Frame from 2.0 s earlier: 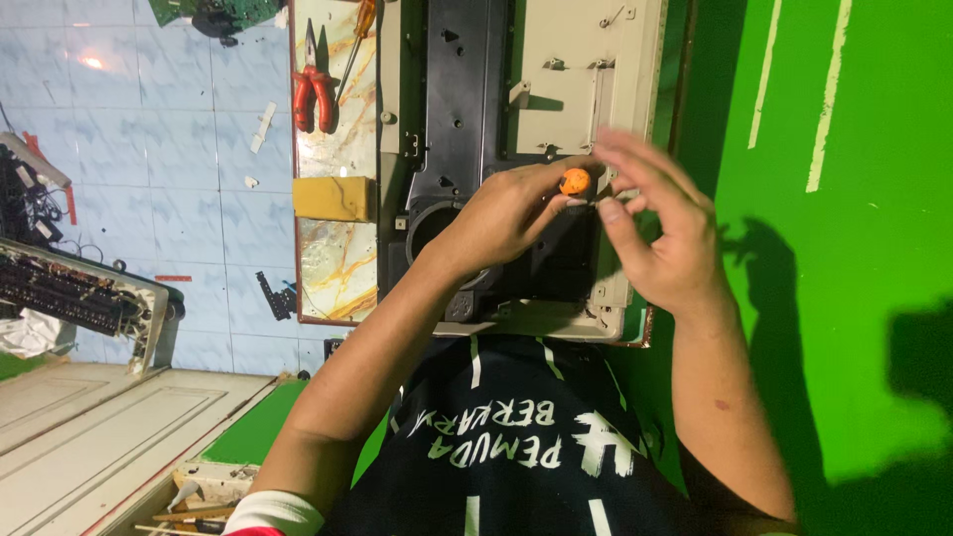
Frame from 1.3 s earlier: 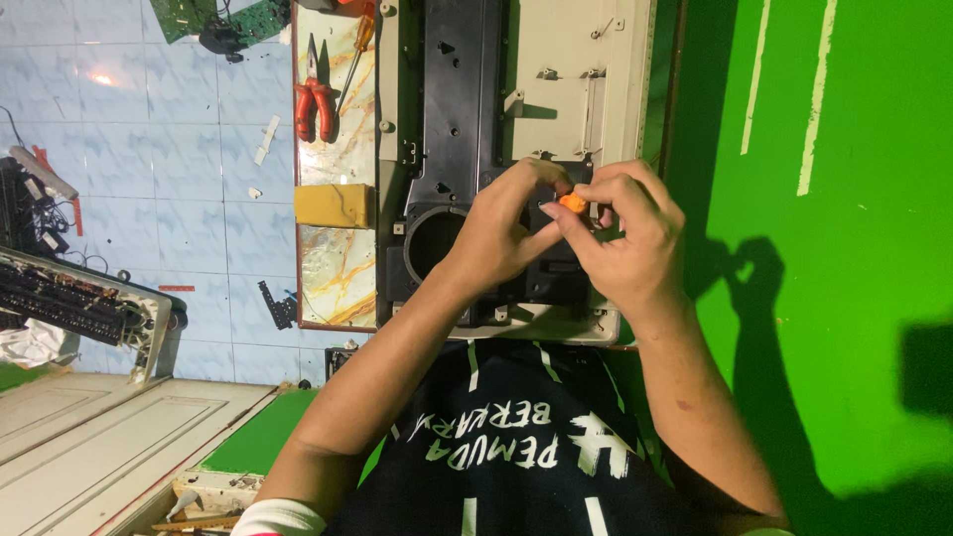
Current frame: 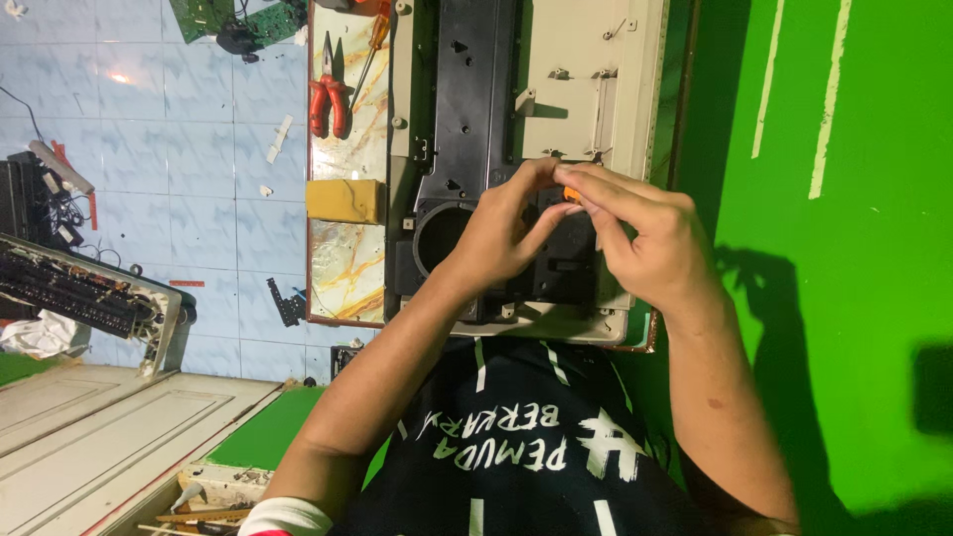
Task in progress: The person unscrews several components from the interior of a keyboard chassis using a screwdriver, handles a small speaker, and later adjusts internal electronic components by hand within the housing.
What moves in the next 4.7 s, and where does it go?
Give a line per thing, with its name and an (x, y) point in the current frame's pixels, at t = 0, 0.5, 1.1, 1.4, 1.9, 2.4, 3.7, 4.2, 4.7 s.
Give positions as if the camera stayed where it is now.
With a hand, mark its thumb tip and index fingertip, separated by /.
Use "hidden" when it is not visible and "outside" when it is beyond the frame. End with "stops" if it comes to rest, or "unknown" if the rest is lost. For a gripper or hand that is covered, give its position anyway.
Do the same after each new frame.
orange and black handled screwdriver: (572, 194) (575, 188) (566, 186) (582, 184) (577, 192) (577, 198) (541, 146) (487, 248) (359, 291)
left hand: (569, 210)/(563, 168) (578, 201)/(554, 168) (571, 202)/(558, 173) (576, 205)/(570, 173) (566, 211)/(572, 190) (564, 214)/(570, 191) (537, 221)/(553, 209) (463, 273)/(455, 299) (360, 324)/(374, 330)
right hand: (586, 196)/(562, 167) (570, 192)/(570, 170) (566, 189)/(570, 172) (571, 187)/(588, 167) (572, 208)/(558, 166) (566, 205)/(566, 178) (539, 275)/(547, 277) (514, 283)/(521, 282) (424, 312)/(430, 313)

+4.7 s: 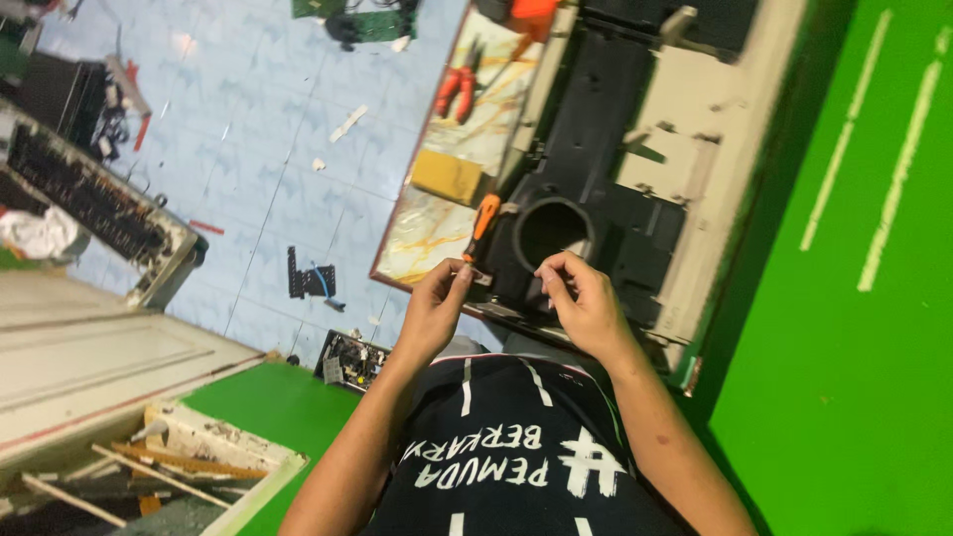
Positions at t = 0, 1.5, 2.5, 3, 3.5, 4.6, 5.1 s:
orange and black handled screwdriver: (474, 244) outside outside outside outside outside (534, 2)
left hand: (467, 273)/(473, 284) (12, 315)/(38, 314) outside outside outside outside outside
right hand: (545, 272)/(543, 278) (118, 205)/(137, 216) outside outside outside outside outside/(508, 5)

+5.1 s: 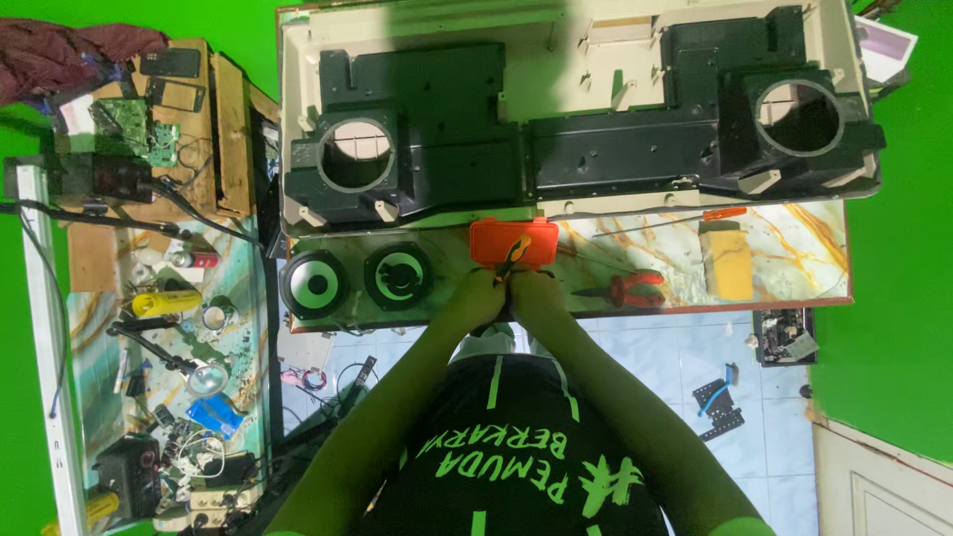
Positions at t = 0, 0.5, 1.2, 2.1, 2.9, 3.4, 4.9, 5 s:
orange and black handled screwdriver: (506, 266) (504, 264) (507, 263) (506, 267) (505, 267) (563, 287) (870, 322) (900, 339)
left hand: (502, 281)/(500, 285) (501, 281)/(500, 285) (503, 277)/(503, 280) (507, 278)/(506, 284) (513, 287)/(502, 284) (555, 263)/(563, 261) (773, 248)/(761, 245) (794, 255)/(776, 256)
right hand: (515, 296)/(515, 291) (510, 299)/(514, 295) (515, 297)/(514, 293) (507, 287)/(510, 288) (529, 286)/(520, 269) (574, 281)/(568, 261) (779, 293)/(775, 291) (799, 301)/(795, 297)

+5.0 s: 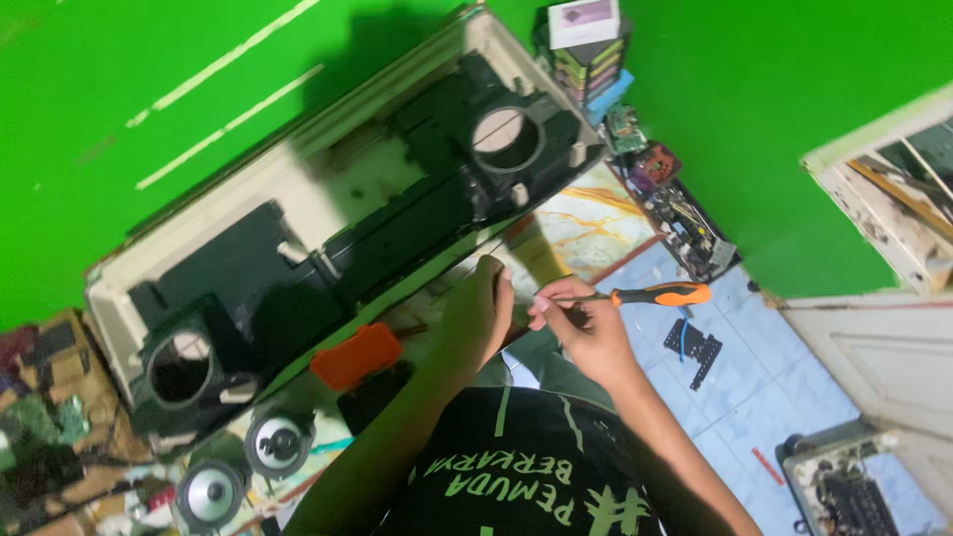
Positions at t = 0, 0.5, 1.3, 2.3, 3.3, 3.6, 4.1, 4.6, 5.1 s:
orange and black handled screwdriver: (624, 296) (843, 350) outside outside outside outside outside outside outside
left hand: (510, 276)/(504, 281) (690, 276)/(680, 279) (806, 235)/(797, 243) (786, 60)/(787, 63) (625, 4)/(616, 6) (593, 18)/(583, 15) (547, 38)/(536, 38) (504, 38)/(497, 46) (480, 60)/(469, 66)
right hand: (541, 306)/(539, 304) (692, 308)/(682, 296) (906, 255)/(908, 244) (887, 18)/(861, 16) outside outside outside outside (459, 17)/(453, 25)

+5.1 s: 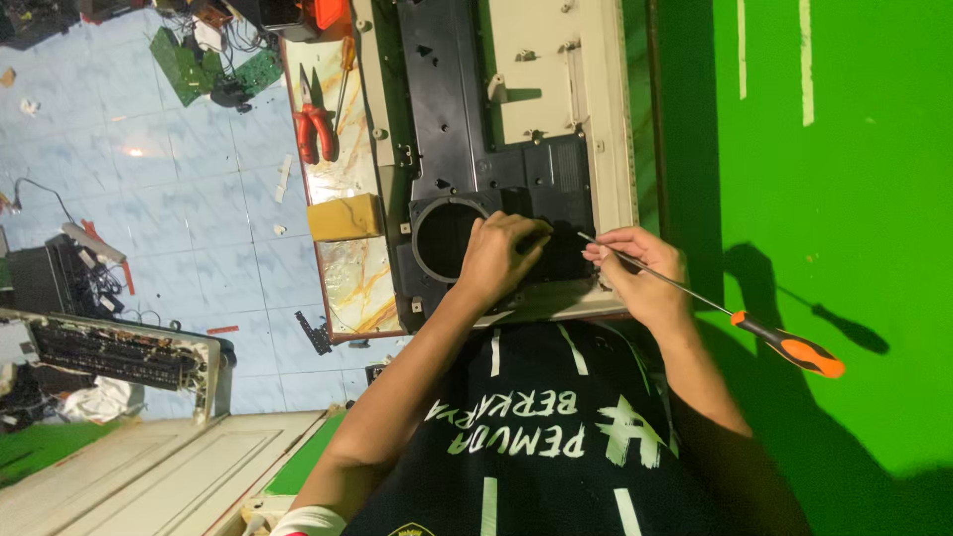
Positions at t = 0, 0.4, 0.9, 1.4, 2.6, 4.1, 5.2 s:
orange and black handled screwdriver: (740, 320) (696, 295) (691, 300) (687, 302) (675, 269) (627, 244) (596, 266)
left hand: (542, 248)/(545, 233) (547, 246)/(548, 229) (547, 243)/(545, 229) (548, 243)/(545, 231) (526, 250)/(524, 208) (521, 237)/(521, 209) (520, 236)/(520, 209)
right hand: (600, 248)/(598, 238) (568, 245)/(567, 237) (570, 244)/(569, 241) (567, 245)/(567, 240) (566, 243)/(566, 238) (548, 232)/(551, 225) (546, 234)/(547, 225)

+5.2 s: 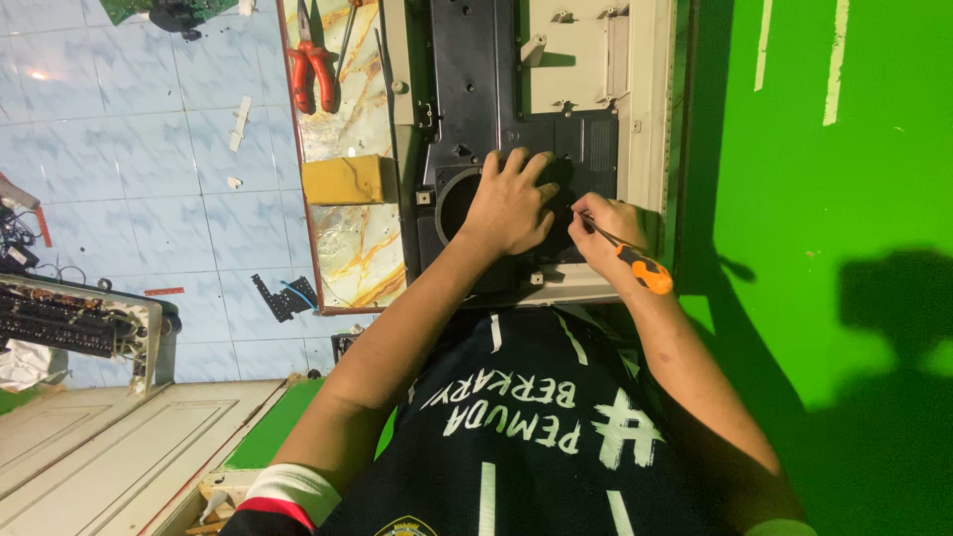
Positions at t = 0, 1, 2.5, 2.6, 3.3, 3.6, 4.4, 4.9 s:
orange and black handled screwdriver: (625, 253) (641, 242) (656, 189) (659, 188) (669, 175) (671, 187) (684, 196) (696, 205)
left hand: (551, 217)/(551, 187) (550, 218)/(552, 186) (512, 249)/(513, 151) stops

